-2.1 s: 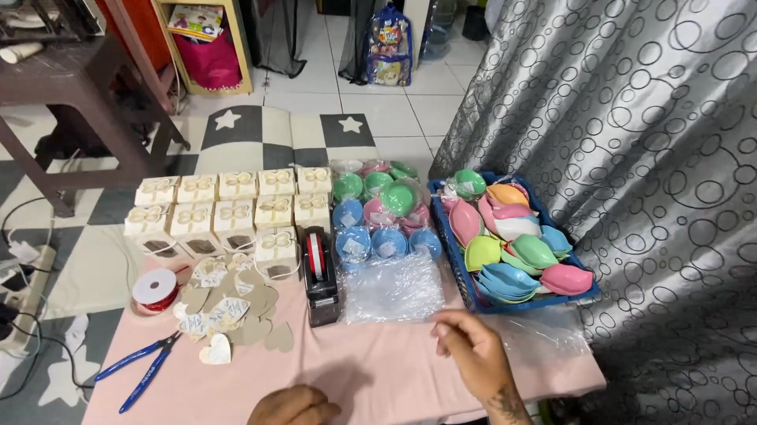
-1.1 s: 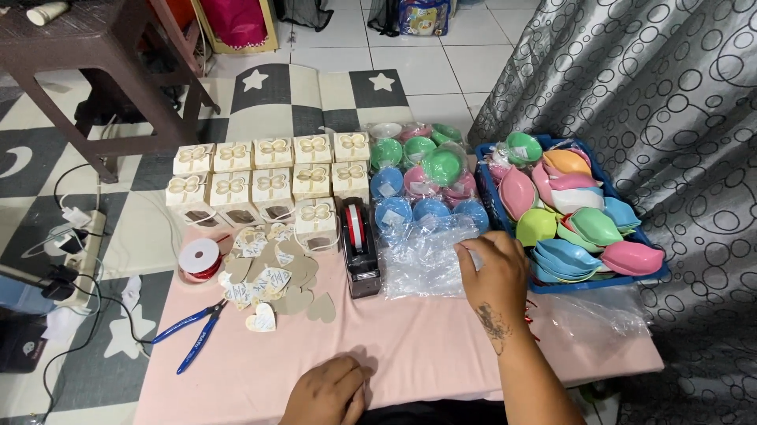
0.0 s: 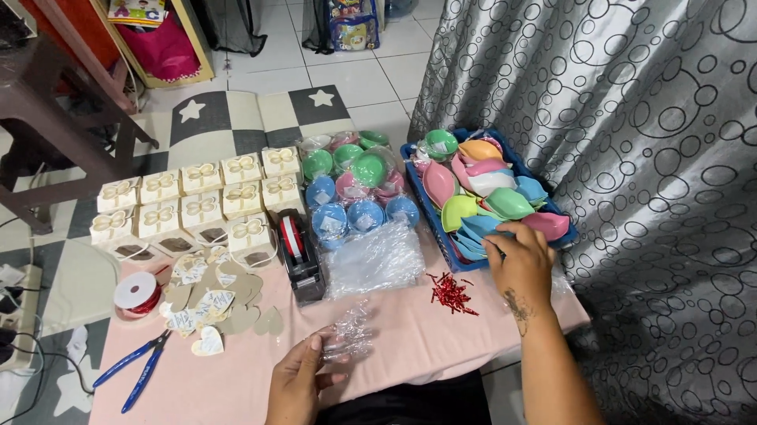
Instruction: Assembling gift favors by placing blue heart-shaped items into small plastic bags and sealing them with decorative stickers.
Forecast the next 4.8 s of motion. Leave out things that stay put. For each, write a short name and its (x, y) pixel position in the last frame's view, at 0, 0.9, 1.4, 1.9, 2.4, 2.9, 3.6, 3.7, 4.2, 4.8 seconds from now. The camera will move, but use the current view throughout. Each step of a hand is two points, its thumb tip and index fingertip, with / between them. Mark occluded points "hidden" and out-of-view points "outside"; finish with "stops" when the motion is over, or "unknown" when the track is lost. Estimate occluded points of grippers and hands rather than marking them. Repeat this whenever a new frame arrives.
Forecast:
blue leaf-shaped dish: (484, 229) (393, 290) (372, 312) (372, 311) (365, 315) (348, 339) (325, 343) (323, 335) (338, 336) (328, 361)
small clear plastic bag: (347, 334) (316, 315) (326, 321) (329, 322) (328, 334) (336, 339) (324, 342) (323, 336) (335, 338) (331, 363)
left hand: (317, 340)/(336, 332) (283, 317)/(310, 311) (293, 330)/(312, 311) (311, 332)/(306, 316) (317, 337)/(315, 319) (331, 341)/(335, 319) (316, 344)/(317, 333) (321, 348)/(321, 329) (344, 363)/(345, 335) (300, 360)/(316, 341)
right hand: (487, 247)/(487, 241) (393, 320)/(398, 317) (374, 341)/(384, 327) (387, 333)/(392, 328) (369, 339)/(377, 331) (349, 368)/(364, 354) (355, 359)/(358, 363) (353, 359)/(353, 361) (361, 348)/(359, 331) (367, 339)/(358, 340)

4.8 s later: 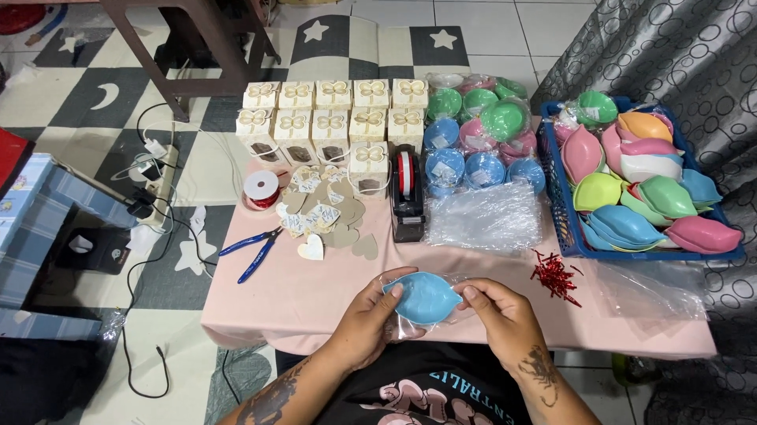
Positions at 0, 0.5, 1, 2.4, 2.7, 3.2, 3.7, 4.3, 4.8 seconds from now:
blue leaf-shaped dish: (423, 297) (412, 308) (317, 296) (382, 272) (381, 272) (390, 294) (400, 289) (406, 300) (399, 314)
small clear plastic bag: (426, 300) (416, 309) (326, 296) (387, 272) (385, 268) (397, 285) (402, 280) (407, 293) (404, 306)
heart-shaped paper tag: (365, 247) (365, 247) (356, 244) (397, 264) (364, 273) (376, 295) (390, 297) (391, 307) (379, 324)
left hand: (401, 287)/(414, 275) (397, 299)/(413, 281) (300, 295)/(311, 280) (366, 263)/(385, 249) (358, 271)/(371, 251) (378, 293)/(388, 271) (387, 263)/(401, 261) (403, 273)/(411, 275) (405, 289)/(410, 292)
right hand: (468, 289)/(454, 288) (449, 290)/(438, 286) (365, 266)/(365, 246) (435, 239)/(411, 246) (401, 259)/(398, 253) (411, 279)/(410, 261) (425, 266)/(423, 253) (421, 277)/(418, 265) (410, 289)/(406, 265)

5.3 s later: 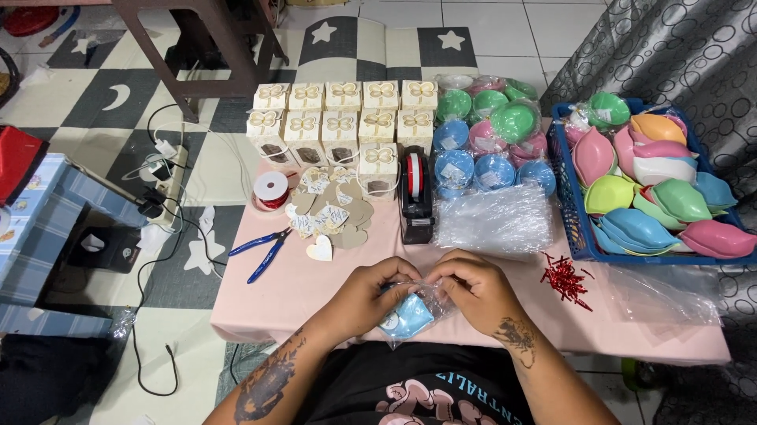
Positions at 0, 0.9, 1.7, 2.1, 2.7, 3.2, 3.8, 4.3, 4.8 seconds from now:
blue leaf-shaped dish: (408, 316) (408, 300) (410, 302) (409, 295) (407, 296) (417, 289) (416, 284) (410, 285) (415, 293)
small clear plastic bag: (414, 311) (414, 294) (415, 298) (418, 293) (417, 296) (424, 291) (429, 292) (424, 294) (421, 297)
left hand: (413, 288)/(417, 279) (412, 286)/(413, 277) (415, 284)/(413, 280) (422, 303)/(421, 269) (423, 298)/(418, 278) (433, 298)/(428, 276) (435, 294)/(427, 283) (424, 294)/(422, 286) (430, 300)/(431, 288)
right hand: (442, 277)/(429, 282) (440, 284)/(433, 273) (430, 288)/(424, 280) (435, 281)/(435, 278) (428, 310)/(428, 287) (437, 286)/(436, 284) (444, 288)/(438, 282) (439, 294)/(432, 285) (438, 295)/(431, 290)

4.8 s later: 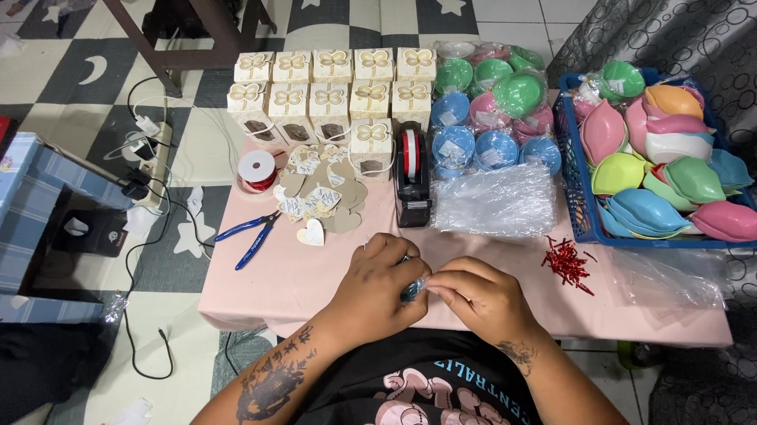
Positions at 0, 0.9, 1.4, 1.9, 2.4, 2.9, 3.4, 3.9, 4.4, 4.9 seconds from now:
blue leaf-shaped dish: (409, 283) (417, 309) (413, 305) (410, 300) (406, 295) (415, 291) (411, 275) (410, 291) (405, 302) (412, 309)
small clear plastic bag: (416, 287) (419, 307) (423, 287) (432, 280) (411, 296) (419, 288) (417, 277) (414, 293) (410, 302) (412, 312)
left hand: (426, 290)/(426, 277) (432, 298)/(430, 288) (430, 294)/(420, 280) (414, 277)/(420, 276) (416, 313)/(430, 285) (425, 291)/(429, 269) (432, 289)/(425, 287) (429, 308)/(434, 264) (424, 335)/(428, 295) (429, 304)/(424, 291)
right hand: (434, 285)/(427, 280) (436, 289)/(431, 287) (429, 295)/(430, 282) (447, 284)/(445, 284) (435, 301)/(432, 295) (437, 284)/(436, 275) (437, 291)/(444, 294) (444, 292)/(440, 288) (439, 304)/(436, 297) (444, 296)/(438, 296)

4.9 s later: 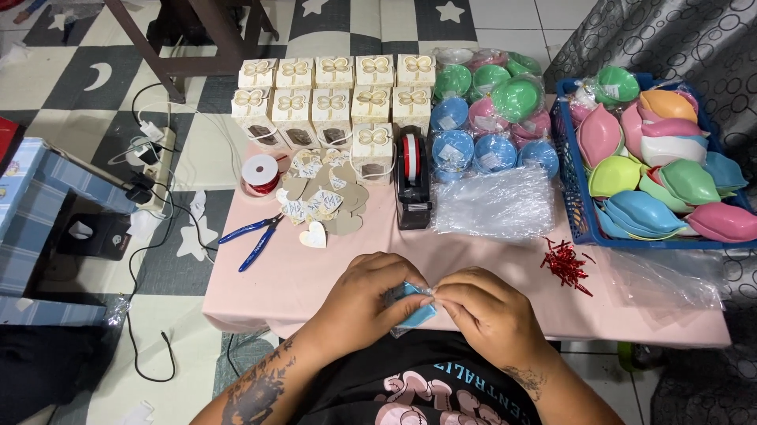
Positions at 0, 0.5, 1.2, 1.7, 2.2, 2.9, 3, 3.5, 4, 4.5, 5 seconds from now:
blue leaf-shaped dish: (413, 307) (413, 310) (414, 308) (420, 305) (425, 305) (433, 305) (433, 305) (431, 309) (433, 308) (433, 312) (433, 315)
small clear plastic bag: (413, 309) (414, 310) (414, 311) (420, 307) (425, 305) (432, 304) (432, 304) (430, 307) (432, 307) stops
left hand: (429, 302)/(424, 289) (425, 302)/(425, 297) (426, 302)/(428, 295) (438, 292)/(433, 286) (435, 291)/(439, 298) (432, 290)/(432, 291) (433, 291)/(432, 291) (434, 294)/(430, 294) (434, 293)/(431, 293) (437, 297)/(436, 295) (438, 299)/(435, 298)
right hand: (444, 294)/(438, 294) (437, 297)/(433, 295) (436, 298)/(432, 292) (444, 288)/(444, 281) (450, 306)/(457, 311) (558, 276)/(560, 268) (553, 272)/(554, 260) (554, 264)/(551, 262) (558, 262)/(558, 257) (557, 259)/(557, 258) (556, 257)/(552, 251)

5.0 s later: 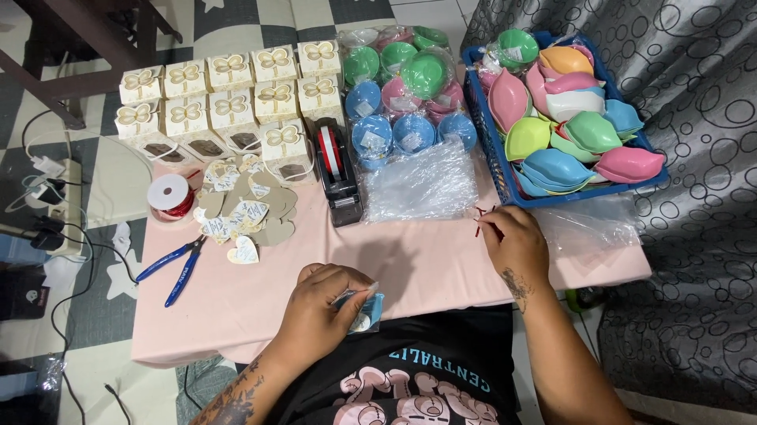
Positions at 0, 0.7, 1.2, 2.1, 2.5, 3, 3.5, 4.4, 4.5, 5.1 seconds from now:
blue leaf-shaped dish: (368, 311) (368, 304) (365, 328) (363, 333) (362, 329) (359, 328) (357, 328) (347, 338) stops
small clear plastic bag: (367, 309) (369, 305) (367, 329) (365, 333) (364, 331) (361, 332) (357, 331) (347, 344) stops
heart-shaped paper tag: (361, 322) (364, 314) (358, 335) (352, 340) (351, 334) (345, 335) (344, 336) (339, 338) stops
red twist tie: (479, 228) (421, 258) (384, 290) (393, 304) (389, 298) (389, 303) (386, 305) (393, 312) stops
left hand: (370, 294)/(367, 293) (374, 275)/(374, 272) (381, 296)/(382, 293) (381, 300)/(383, 298) (373, 295)/(381, 292) (370, 293)/(377, 290) (369, 295)/(374, 293) (383, 301)/(386, 296) stops
right hand: (487, 225)/(483, 220) (424, 262)/(421, 257) (390, 283)/(382, 283) (390, 295)/(383, 293) (390, 290)/(383, 288) (390, 292)/(380, 285) (386, 294)/(377, 290) (389, 297)/(381, 303) (388, 296)/(382, 302) (382, 295)/(378, 301)

